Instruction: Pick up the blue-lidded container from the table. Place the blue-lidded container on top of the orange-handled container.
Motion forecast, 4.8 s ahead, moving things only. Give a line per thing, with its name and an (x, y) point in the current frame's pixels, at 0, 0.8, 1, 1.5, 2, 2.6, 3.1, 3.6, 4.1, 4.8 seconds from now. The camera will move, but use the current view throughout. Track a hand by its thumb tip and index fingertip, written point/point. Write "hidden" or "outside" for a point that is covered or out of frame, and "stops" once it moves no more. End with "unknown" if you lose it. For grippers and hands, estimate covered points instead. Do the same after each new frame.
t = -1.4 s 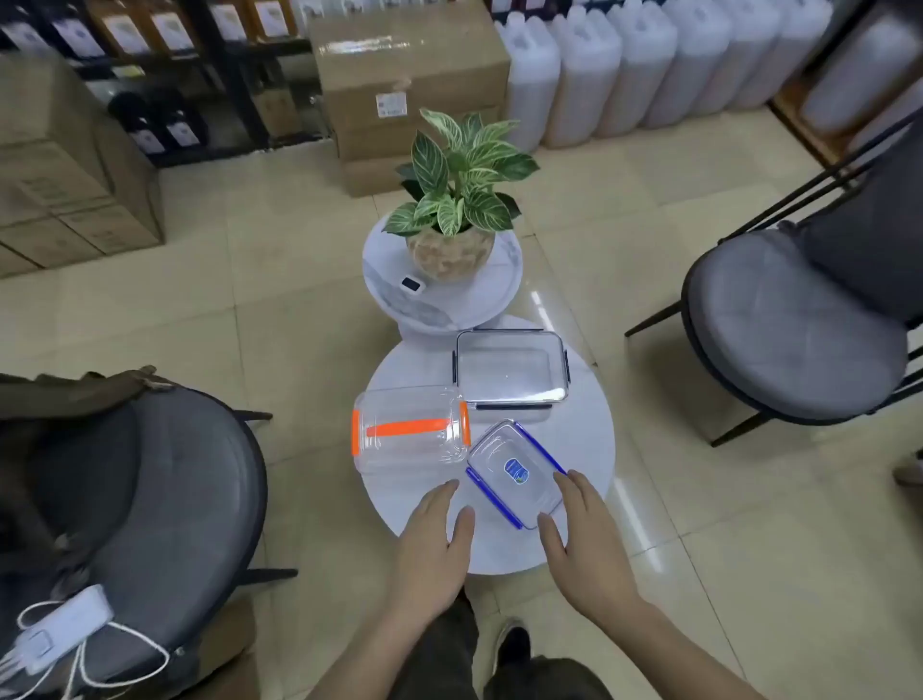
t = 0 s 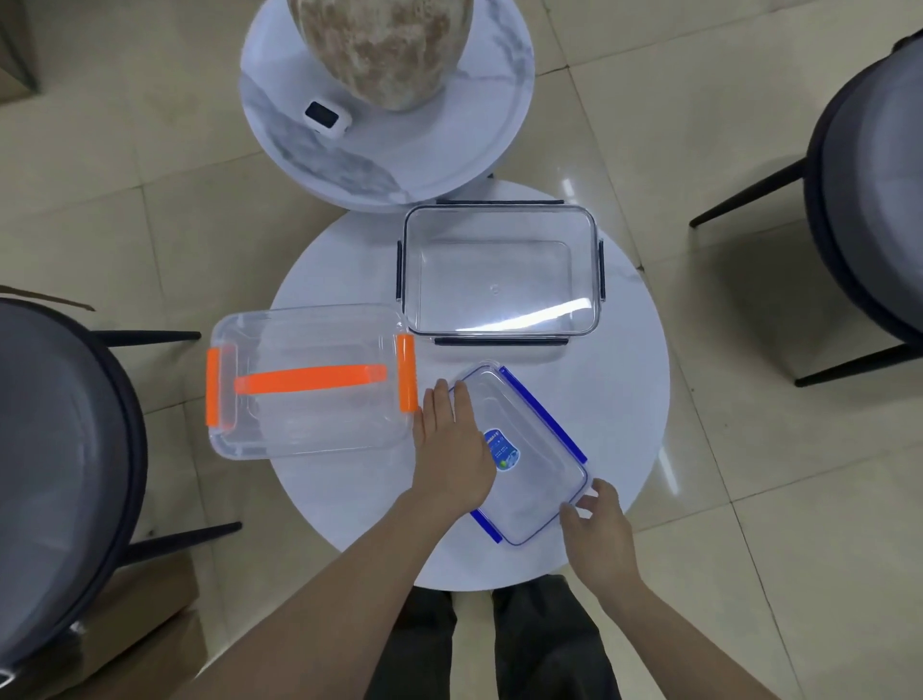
clear container with blue-clipped lid: (513, 453) (521, 474) (521, 474) (523, 482) (548, 495) (572, 440) (475, 387) (307, 365) (282, 367) (290, 374)
left hand: (476, 435)/(454, 380) (444, 451)/(437, 435) (443, 450)/(433, 433) (449, 466)/(437, 449) (463, 488)/(450, 466) (465, 442)/(451, 418) (353, 390)/(345, 372) (185, 362)/(188, 351) (169, 367)/(171, 359) (179, 380)/(182, 370)
right hand: (562, 501)/(582, 481) (595, 487)/(588, 490) (597, 485)/(588, 490) (605, 483)/(591, 494) (641, 495)/(625, 493) (686, 428)/(665, 422) (601, 373)/(585, 373) (428, 347)/(413, 344) (381, 342)/(372, 341) (387, 349)/(380, 343)

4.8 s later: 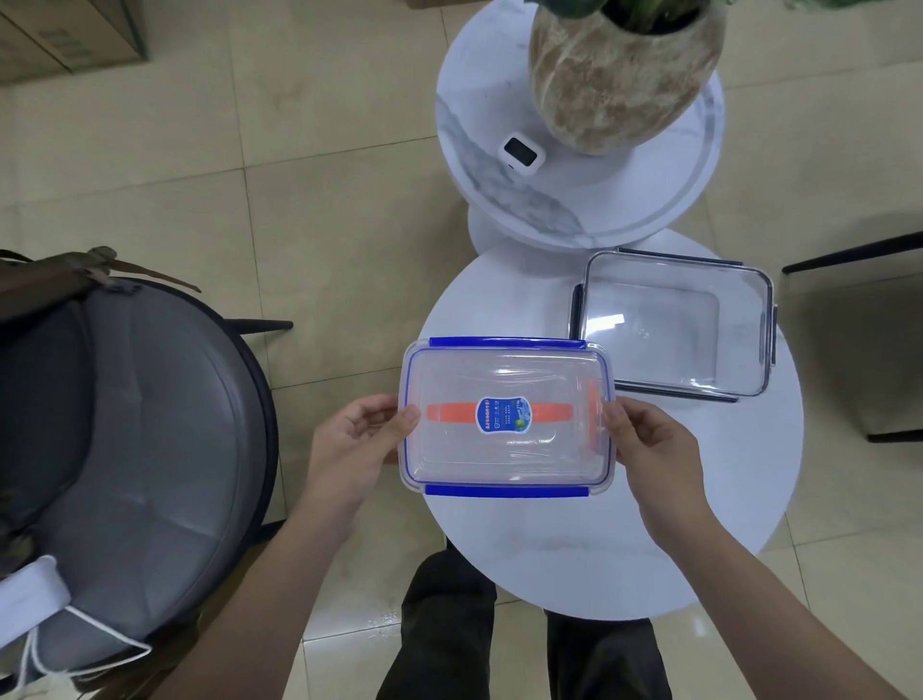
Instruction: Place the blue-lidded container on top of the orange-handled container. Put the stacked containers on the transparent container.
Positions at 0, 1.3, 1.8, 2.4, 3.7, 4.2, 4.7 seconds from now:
clear container with blue-clipped lid: (506, 416) (505, 417) (510, 416) (718, 290) (746, 291) (773, 278) (798, 265)
clear container with orange handle: (499, 413) (500, 414) (505, 414) (695, 311) (726, 308) (752, 299) (776, 290)
clear container with black clips: (675, 325) (675, 325) (675, 325) hidden hidden hidden (737, 333)
left hand: (413, 413)/(405, 401) (430, 418)/(423, 405) (436, 424)/(422, 403) (649, 271)/(599, 292) (642, 247)/(606, 301) unknown
right hand: (611, 406)/(602, 399) (593, 409)/(576, 395) (615, 411)/(588, 401) outside/(817, 305) (904, 303)/(833, 314) unknown

